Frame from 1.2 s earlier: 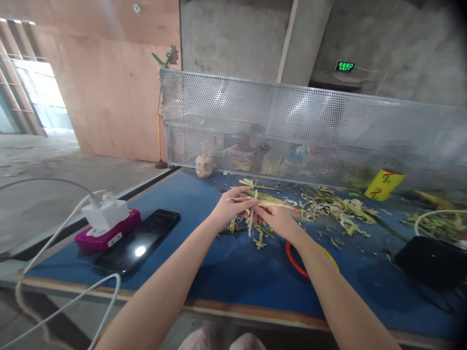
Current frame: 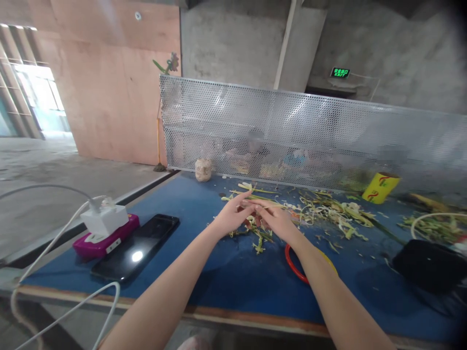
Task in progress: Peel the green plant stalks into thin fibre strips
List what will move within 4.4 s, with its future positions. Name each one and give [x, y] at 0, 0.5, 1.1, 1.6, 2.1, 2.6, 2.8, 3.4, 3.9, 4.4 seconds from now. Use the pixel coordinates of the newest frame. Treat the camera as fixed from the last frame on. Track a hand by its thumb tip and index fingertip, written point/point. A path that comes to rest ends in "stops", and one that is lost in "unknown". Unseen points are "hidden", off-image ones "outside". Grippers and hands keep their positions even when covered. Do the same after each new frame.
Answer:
left hand: [257, 206]/[255, 191] [252, 203]/[249, 191] [247, 204]/[248, 187] [263, 216]/[248, 196] [262, 217]/[241, 193] [252, 199]/[234, 183] [251, 195]/[226, 187] [253, 201]/[224, 184] [257, 206]/[228, 175] [258, 204]/[234, 182]
right hand: [257, 206]/[249, 200] [258, 202]/[250, 205] [253, 207]/[249, 209] [259, 202]/[258, 202] [263, 201]/[261, 200] [256, 206]/[255, 207] [259, 202]/[258, 204] [258, 201]/[260, 201] [260, 201]/[264, 199] [263, 201]/[267, 196]

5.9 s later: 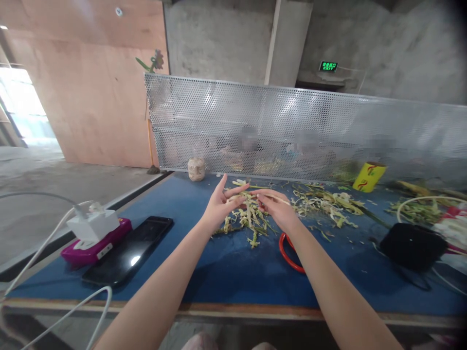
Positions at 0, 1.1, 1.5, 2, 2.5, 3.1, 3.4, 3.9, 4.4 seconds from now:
left hand: [244, 198]/[224, 174] [249, 207]/[220, 174] [251, 206]/[222, 177] [251, 205]/[228, 175] [252, 204]/[239, 179] [257, 209]/[246, 183] [251, 205]/[236, 180] [251, 209]/[235, 182] [255, 210]/[245, 188]
right hand: [258, 196]/[253, 194] [253, 198]/[253, 205] [251, 202]/[252, 208] [251, 201]/[252, 205] [254, 198]/[257, 198] [263, 190]/[265, 191] [250, 204]/[250, 212] [249, 204]/[245, 213] [255, 196]/[258, 202]

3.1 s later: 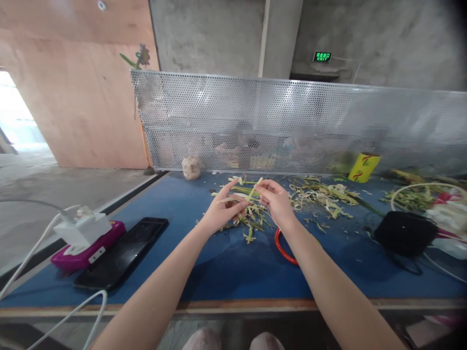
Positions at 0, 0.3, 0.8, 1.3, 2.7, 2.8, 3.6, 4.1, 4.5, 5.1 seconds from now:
left hand: [251, 205]/[240, 179] [245, 201]/[230, 177] [245, 205]/[229, 178] [249, 206]/[239, 184] [237, 193]/[215, 169] [243, 199]/[215, 172] [246, 205]/[232, 178] [242, 199]/[220, 177] [246, 204]/[230, 180] [241, 201]/[219, 176]
right hand: [256, 185]/[259, 186] [243, 200]/[245, 209] [243, 200]/[240, 210] [248, 192]/[253, 198] [241, 200]/[241, 208] [244, 197]/[242, 202] [247, 193]/[240, 197] [244, 195]/[237, 191] [245, 195]/[239, 196] [245, 203]/[249, 213]

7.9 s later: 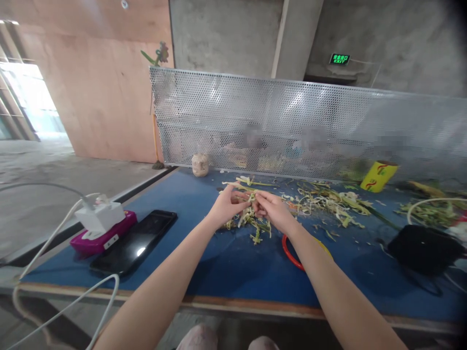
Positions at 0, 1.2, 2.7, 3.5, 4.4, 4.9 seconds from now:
left hand: [253, 204]/[244, 184] [258, 209]/[247, 185] [256, 205]/[245, 185] [255, 200]/[234, 178] [252, 196]/[230, 170] [258, 206]/[231, 175]
right hand: [255, 195]/[251, 199] [255, 201]/[250, 196] [255, 210]/[262, 221] [250, 204]/[245, 189] [250, 200]/[252, 206] [255, 196]/[253, 206]

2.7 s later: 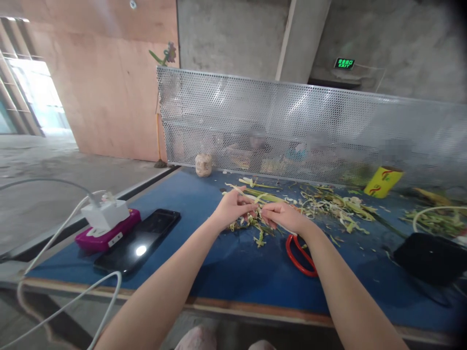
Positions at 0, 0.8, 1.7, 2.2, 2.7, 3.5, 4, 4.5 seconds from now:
pale green split plant stalk: [258, 204] [258, 204] [257, 201] [260, 199] [259, 197] [257, 200] [247, 200] [251, 200]
left hand: [260, 206]/[248, 186] [260, 201]/[238, 179] [256, 197]/[234, 170] [262, 208]/[235, 176] [259, 206]/[238, 183] [260, 205]/[250, 190] [250, 199]/[239, 186] [252, 200]/[242, 187]
right hand: [259, 212]/[266, 223] [254, 206]/[249, 190] [254, 201]/[256, 207] [259, 198]/[257, 207] [260, 196]/[254, 198] [258, 199]/[256, 202] [253, 211]/[246, 209] [255, 206]/[253, 206]

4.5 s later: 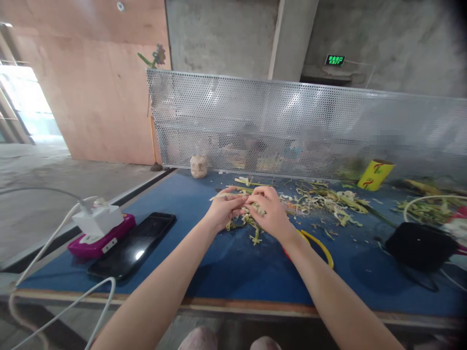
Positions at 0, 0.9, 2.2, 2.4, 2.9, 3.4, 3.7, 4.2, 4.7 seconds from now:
left hand: [247, 199]/[237, 187] [248, 199]/[233, 183] [255, 202]/[242, 182] [252, 199]/[239, 182] [251, 203]/[240, 185] [253, 206]/[246, 184] [252, 208]/[247, 185] [252, 204]/[242, 183] [251, 203]/[243, 184]
right hand: [250, 205]/[247, 205] [253, 200]/[257, 185] [254, 196]/[259, 208] [254, 194]/[255, 199] [250, 202]/[247, 203] [254, 200]/[258, 193] [256, 196]/[253, 196] [256, 202]/[261, 207] [255, 205]/[259, 210]

